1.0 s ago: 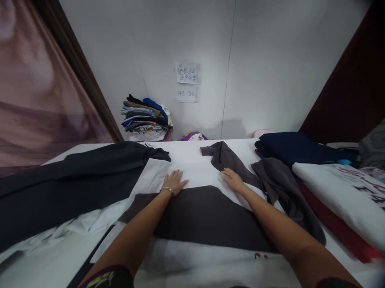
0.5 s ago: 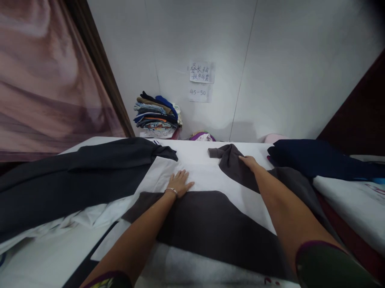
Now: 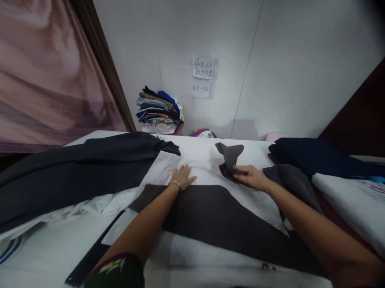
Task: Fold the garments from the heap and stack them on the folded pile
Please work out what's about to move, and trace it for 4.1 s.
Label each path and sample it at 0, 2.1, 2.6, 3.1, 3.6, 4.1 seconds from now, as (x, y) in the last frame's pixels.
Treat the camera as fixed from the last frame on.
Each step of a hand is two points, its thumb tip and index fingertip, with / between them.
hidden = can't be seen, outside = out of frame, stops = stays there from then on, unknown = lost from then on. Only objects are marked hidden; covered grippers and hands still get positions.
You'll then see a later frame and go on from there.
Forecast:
white hoodie with gray sleeves: (208, 200) (232, 229) (235, 229) (226, 222) (231, 231) (226, 228)
left hand: (195, 176)/(191, 168) (152, 214)/(157, 215) (157, 218)/(167, 208) (170, 206)/(170, 193) outside/(270, 262) (267, 275)/(270, 273)
right hand: (236, 177)/(229, 173) (322, 222)/(314, 222) (318, 234)/(309, 229) (310, 252)/(300, 249) (329, 267)/(316, 266) (292, 283)/(280, 274)

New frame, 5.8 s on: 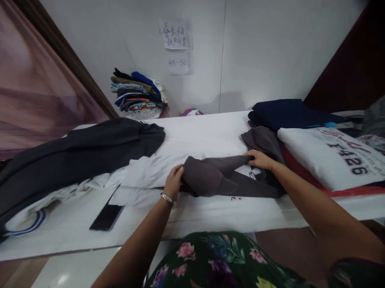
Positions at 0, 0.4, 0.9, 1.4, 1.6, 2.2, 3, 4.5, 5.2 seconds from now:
left hand: (183, 168)/(182, 164) (220, 207)/(219, 186) (207, 192)/(211, 186) (138, 161)/(141, 158) (138, 163)/(144, 163) (137, 163)/(130, 158) (208, 191)/(211, 185) (178, 166)/(175, 159) (161, 165)/(152, 158)
right hand: (248, 163)/(244, 161) (248, 163)/(244, 163) (248, 163)/(245, 162) (248, 163)/(245, 163) (248, 164)/(244, 163) (244, 156)/(244, 158) (242, 152)/(245, 156) (233, 154)/(229, 147) (220, 166)/(219, 159)

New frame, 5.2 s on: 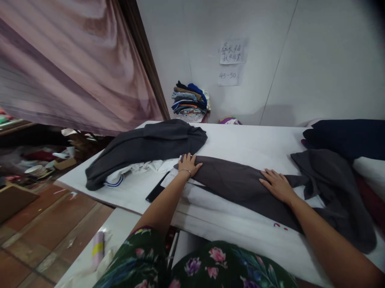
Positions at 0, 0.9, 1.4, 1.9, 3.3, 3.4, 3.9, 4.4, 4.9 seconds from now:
white hoodie with gray sleeves: (247, 190) (247, 190) (242, 181) (255, 182) (240, 181) (241, 181) (240, 180) (242, 180) (238, 182)
left hand: (202, 163)/(195, 155) (220, 173)/(217, 164) (219, 172)/(217, 163) (220, 172)/(217, 163) (230, 168)/(232, 165) (231, 165)/(232, 159) (228, 165)/(228, 162) (242, 148)/(242, 139) (234, 162)/(233, 158)
right hand: (260, 180)/(259, 172) (294, 172)/(292, 164) (333, 167)/(332, 165) (384, 165)/(381, 152) (305, 225)/(297, 204) (323, 231)/(312, 206) (312, 231)/(299, 207) (277, 197)/(268, 183) (256, 199)/(254, 184)

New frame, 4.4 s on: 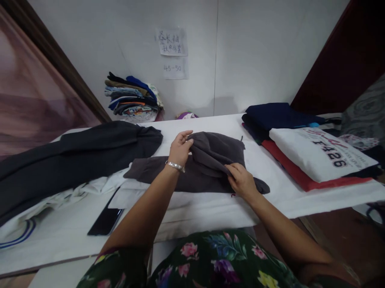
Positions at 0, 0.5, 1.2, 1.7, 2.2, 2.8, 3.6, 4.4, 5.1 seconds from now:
white hoodie with gray sleeves: (196, 172) (196, 175) (196, 172) (195, 172) (194, 173) (195, 174) (203, 174) (208, 178) (208, 174)
left hand: (193, 142)/(192, 133) (190, 157)/(189, 153) (206, 167)/(208, 168) (202, 165)/(194, 162) (181, 165)/(182, 163) (200, 164)/(197, 155) (233, 133)/(233, 130) (248, 139)/(246, 139) (248, 169)/(249, 172)
right hand: (229, 175)/(221, 166) (215, 184)/(211, 171) (213, 172)/(202, 166) (202, 189)/(194, 183) (225, 159)/(223, 148) (225, 163)/(226, 155) (272, 144)/(272, 139) (320, 155)/(322, 149) (320, 154)/(316, 149)

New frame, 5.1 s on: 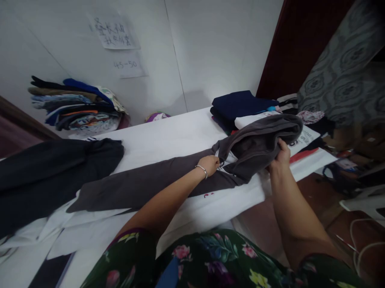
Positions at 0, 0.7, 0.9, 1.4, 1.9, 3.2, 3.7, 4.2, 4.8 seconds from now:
white hoodie with gray sleeves: (180, 180) (170, 188) (160, 193) (160, 188) (157, 185) (148, 190) (137, 203) stops
left hand: (219, 166)/(220, 169) (187, 160)/(188, 161) (161, 159)/(169, 161) (163, 175)/(159, 169) (158, 172)/(158, 168) (163, 189)/(175, 177) (175, 188)/(175, 179) (169, 183)/(172, 181) (156, 182)/(163, 177)
right hand: (277, 139)/(273, 134) (260, 134)/(262, 127) (208, 152)/(205, 140) (167, 205)/(163, 180) (211, 190)/(210, 175) (225, 183)/(219, 179) (198, 175)/(193, 161) (190, 169)/(193, 158) (178, 184)/(175, 173)

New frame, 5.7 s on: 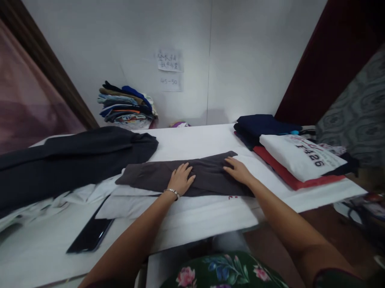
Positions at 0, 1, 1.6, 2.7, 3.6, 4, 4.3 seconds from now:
white hoodie with gray sleeves: (188, 179) (209, 176) (207, 178) (207, 178) (207, 178) (207, 178) (209, 180)
left hand: (194, 176)/(193, 168) (215, 179)/(216, 171) (214, 178)/(215, 170) (191, 188)/(191, 183) (177, 194)/(177, 197) (172, 193)/(172, 193) (153, 180)/(153, 178)
right hand: (224, 168)/(223, 160) (255, 166)/(256, 161) (238, 171)/(237, 163) (252, 189)/(248, 189) (209, 194)/(205, 193) (209, 192)/(203, 187) (209, 187)/(207, 174)

